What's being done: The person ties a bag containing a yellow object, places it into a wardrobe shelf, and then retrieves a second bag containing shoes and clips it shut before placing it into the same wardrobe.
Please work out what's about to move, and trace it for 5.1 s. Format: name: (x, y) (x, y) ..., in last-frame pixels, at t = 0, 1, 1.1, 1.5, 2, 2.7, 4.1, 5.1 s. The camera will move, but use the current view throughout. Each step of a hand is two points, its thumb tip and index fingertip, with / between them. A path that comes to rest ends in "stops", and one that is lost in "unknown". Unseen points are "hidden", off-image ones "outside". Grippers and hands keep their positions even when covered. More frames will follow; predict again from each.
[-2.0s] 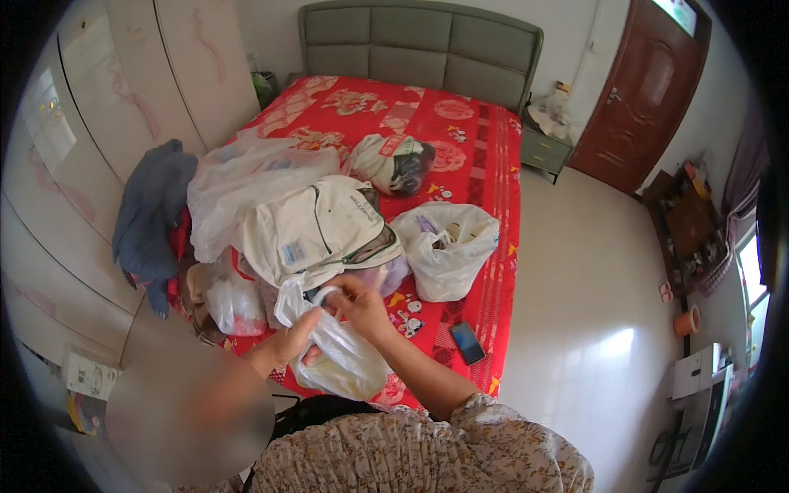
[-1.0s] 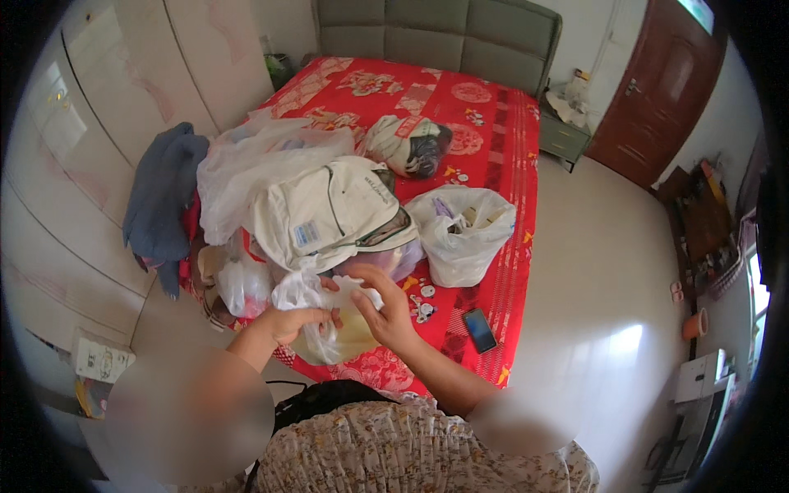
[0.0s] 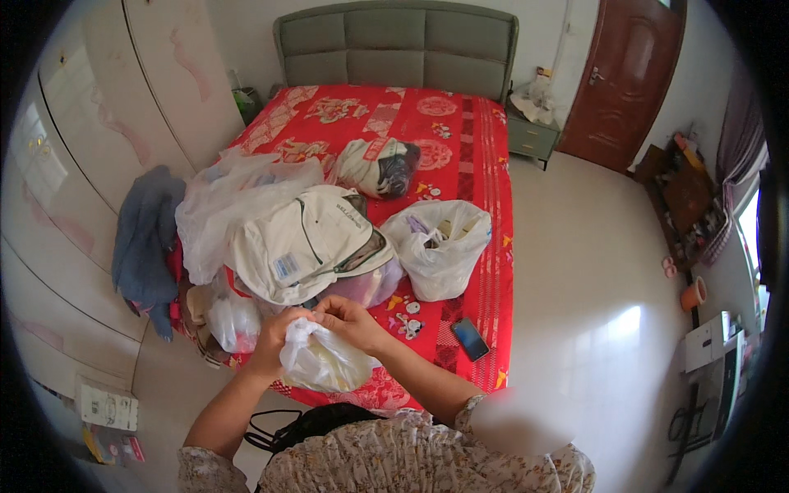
white plastic bag with yellow contents: (325, 357) (338, 348) (334, 351) (337, 354) (325, 343) (299, 369) (303, 346) (305, 305)
left hand: (312, 338)/(311, 322) (327, 362)/(333, 344) (327, 367)/(332, 351) (308, 331)/(313, 322) (293, 326)/(308, 329) (239, 284)/(262, 305) (270, 290)/(276, 292) (310, 328)/(313, 311)
right hand: (318, 316)/(316, 318) (339, 313)/(338, 307) (348, 314)/(349, 309) (363, 302)/(363, 305) (359, 297)/(356, 304) (295, 334)/(288, 318) (319, 309)/(320, 300) (314, 324)/(305, 308)

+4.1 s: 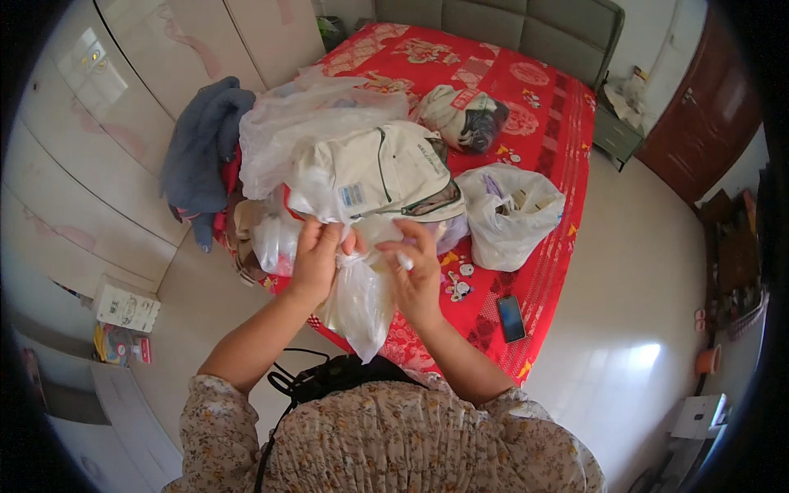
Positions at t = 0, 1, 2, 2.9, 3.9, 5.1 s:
white plastic bag with yellow contents: (357, 290) (370, 243) (368, 310) (361, 294) (363, 269) (366, 237)
left hand: (336, 219)/(342, 223) (367, 269)/(375, 251) (357, 254)/(353, 241) (364, 268)/(368, 255) (335, 274)/(340, 262) (370, 290)/(368, 250)
right hand: (386, 252)/(389, 242) (376, 268)/(372, 247) (375, 280)/(375, 262) (399, 268)/(395, 269) (394, 269)/(419, 240) (349, 301)/(374, 251)

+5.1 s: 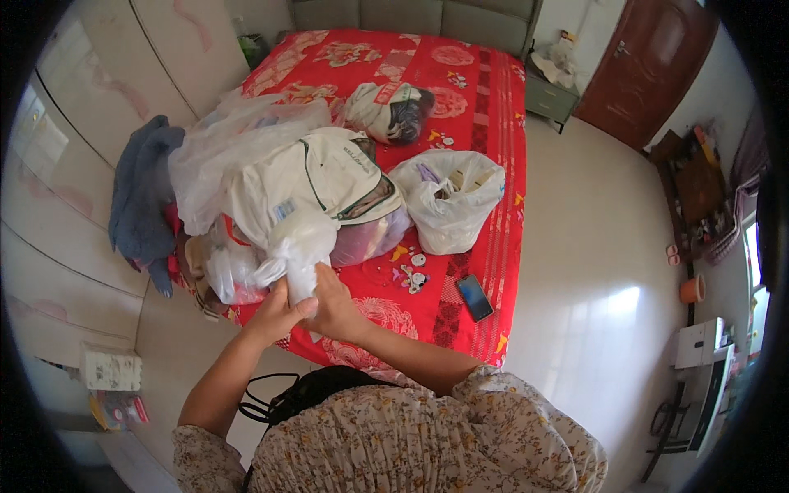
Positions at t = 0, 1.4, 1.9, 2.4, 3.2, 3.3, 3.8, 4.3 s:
white plastic bag with yellow contents: (300, 251) (309, 326) (322, 312) (308, 322) (303, 304) (290, 307) (266, 311) (166, 396)
left hand: (312, 302)/(304, 263) (285, 318)/(287, 300) (312, 307)/(303, 271) (306, 306)/(300, 285) (279, 311)/(263, 288) (271, 312)/(256, 289) (223, 367)/(192, 335) (167, 412)/(159, 396)
right hand: (300, 317)/(312, 263) (334, 317)/(327, 297) (339, 306)/(333, 293) (318, 324)/(313, 283) (343, 318)/(331, 280) (340, 305)/(338, 257) (286, 292)/(284, 279) (175, 357)/(168, 331)

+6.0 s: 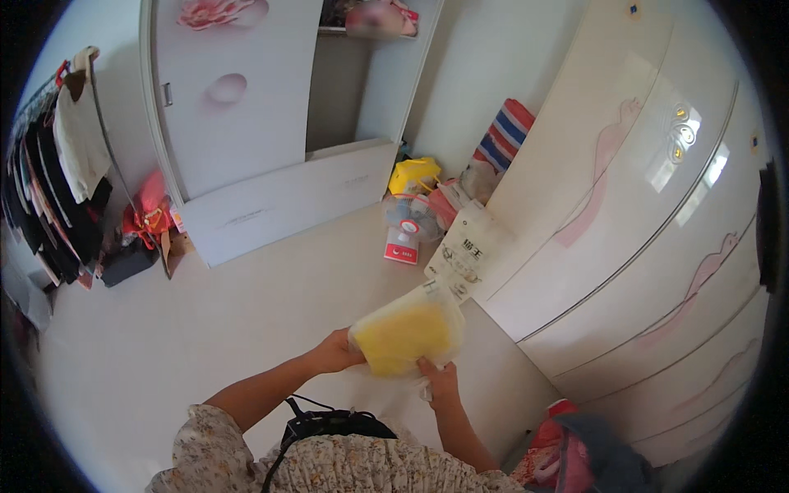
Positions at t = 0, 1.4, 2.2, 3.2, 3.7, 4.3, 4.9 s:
white plastic bag with yellow contents: (407, 330) (376, 150) (358, 107) (317, 21) (327, 17) hidden hidden
left hand: (370, 356)/(378, 336) (279, 181)/(280, 181) (279, 173)/(279, 173) (261, 208)/(260, 208) (269, 190)/(268, 191) (291, 223)/(286, 222) (339, 315)/(337, 315)
right hand: (421, 358)/(426, 350) (387, 161)/(392, 161) (371, 115)/(372, 115) (322, 27)/(318, 20) (335, 28)/(334, 23) (295, 142)/(290, 143) (241, 238)/(245, 239)

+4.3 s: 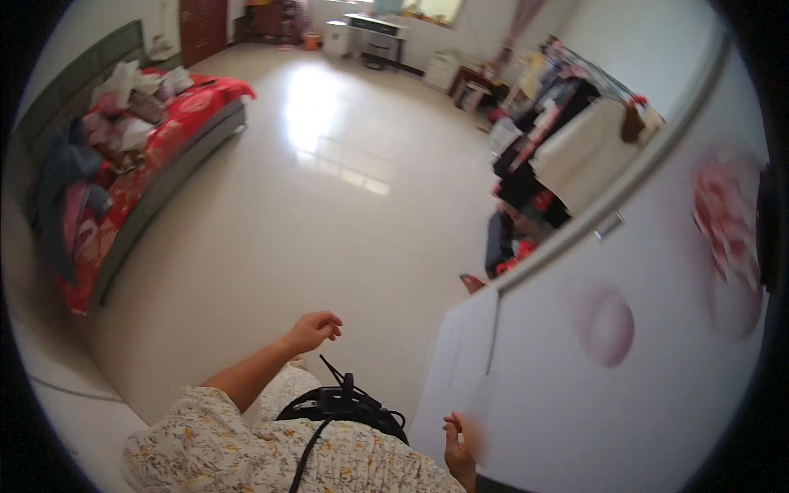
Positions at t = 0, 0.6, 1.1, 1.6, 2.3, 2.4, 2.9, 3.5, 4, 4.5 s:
left hand: (329, 327)/(337, 326) (217, 258)/(221, 261) (185, 197)/(191, 201) (175, 134)/(187, 132) (190, 99)/(193, 100) (190, 92)/(194, 94) (183, 94)/(186, 94) (170, 95)/(172, 94) (167, 84)/(168, 84) (159, 90)/(160, 90)
right hand: (452, 425)/(455, 418) (359, 266)/(357, 272) (325, 160)/(318, 171) (285, 84)/(264, 88) (279, 85)/(277, 87) (273, 77)/(270, 79) (249, 70)/(247, 72) (232, 65)/(229, 67) (220, 62)/(218, 63) (207, 62)/(205, 65)

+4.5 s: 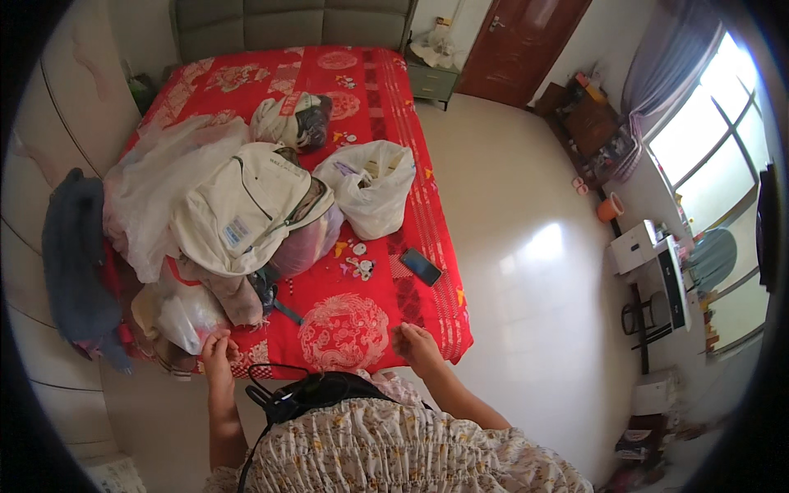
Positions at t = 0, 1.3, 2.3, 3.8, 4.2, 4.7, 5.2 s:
white plastic bag of shoes: (369, 186) (369, 186) (368, 181) (379, 196) (362, 276) (279, 339) (268, 342)
purple plastic shoe hanger: hidden (344, 177) (346, 177) (409, 122) (422, 203) (344, 275) (284, 301)
left hand: (223, 338)/(228, 336) (232, 413)/(233, 412) (231, 405)/(233, 402) (227, 390)/(230, 386) (215, 391)/(218, 387) (197, 380)/(201, 373) (281, 360)/(276, 342)
right hand: (405, 325)/(395, 331) (365, 191)/(358, 172) (369, 189)/(356, 179) (392, 143)/(397, 140) (399, 219)/(407, 212) (322, 285)/(328, 277) (265, 325)/(266, 322)

